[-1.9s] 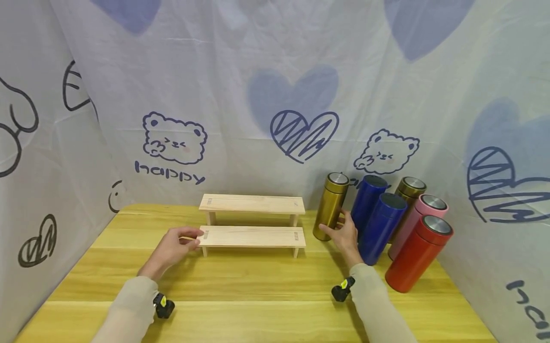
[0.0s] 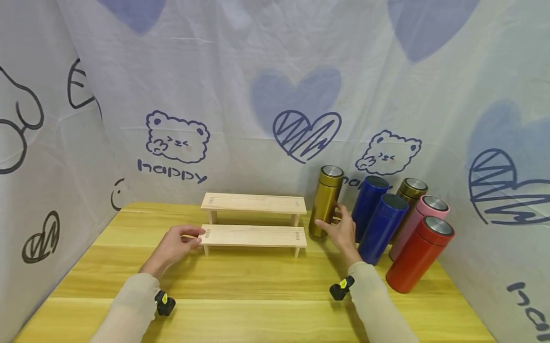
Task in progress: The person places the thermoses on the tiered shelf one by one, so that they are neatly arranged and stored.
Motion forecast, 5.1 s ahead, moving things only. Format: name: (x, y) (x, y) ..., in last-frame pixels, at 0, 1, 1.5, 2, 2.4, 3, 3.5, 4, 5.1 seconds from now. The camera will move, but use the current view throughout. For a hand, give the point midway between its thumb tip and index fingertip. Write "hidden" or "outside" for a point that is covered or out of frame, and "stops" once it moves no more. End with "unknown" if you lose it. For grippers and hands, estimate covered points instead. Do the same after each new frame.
gold thermos: (326, 201) (322, 187) (323, 180) (323, 174) (321, 171) (313, 171) (304, 172) (295, 172) (273, 169)
right hand: (321, 210) (319, 197) (319, 190) (320, 186) (317, 183) (309, 183) (301, 183) (293, 183) (271, 180)

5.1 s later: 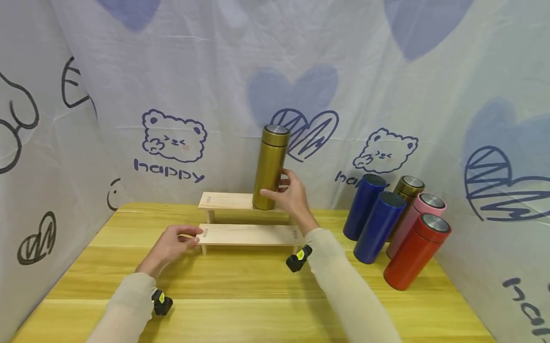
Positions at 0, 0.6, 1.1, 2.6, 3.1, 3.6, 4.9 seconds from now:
gold thermos: (271, 168) (255, 165) (247, 164) (226, 165) (221, 166) stops
right hand: (268, 179) (255, 176) (247, 175) (229, 176) (225, 176) stops

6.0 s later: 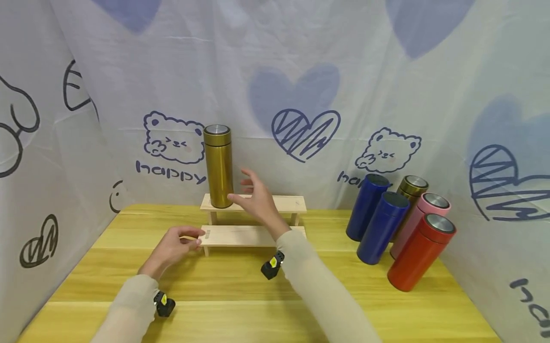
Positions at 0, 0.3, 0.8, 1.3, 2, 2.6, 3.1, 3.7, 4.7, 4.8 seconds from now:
right hand: (236, 181) (252, 190) (288, 202) (313, 219) (342, 235) (368, 250) (401, 253) (433, 257) (413, 260) (412, 259)

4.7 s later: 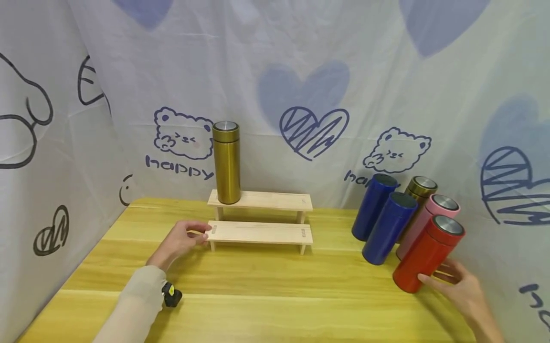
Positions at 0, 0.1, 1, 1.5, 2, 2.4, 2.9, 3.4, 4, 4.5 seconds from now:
red thermos: (428, 253) (428, 253) (429, 254) (429, 254) (427, 250) (412, 245) (397, 238) (388, 235) (378, 231) (371, 226)
right hand: (419, 261) (418, 261) (410, 260) (410, 261) (408, 257) (394, 253) (382, 245) (374, 240) (364, 237) (358, 232)

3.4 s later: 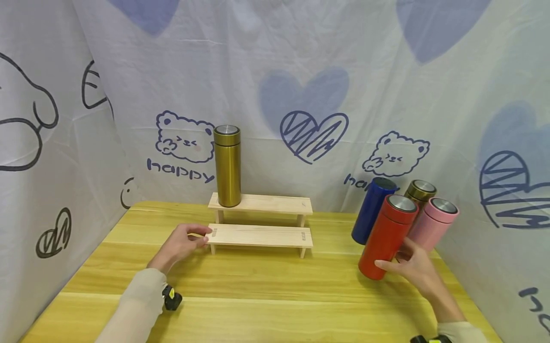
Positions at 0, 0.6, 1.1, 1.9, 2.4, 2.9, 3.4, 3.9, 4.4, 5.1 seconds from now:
red thermos: (388, 237) (378, 233) (370, 228) (360, 222) (353, 219) (348, 213) (341, 206) (333, 201) (326, 196) (318, 188)
right hand: (373, 243) (364, 240) (357, 235) (349, 230) (343, 227) (338, 222) (331, 216) (325, 211) (318, 206) (311, 199)

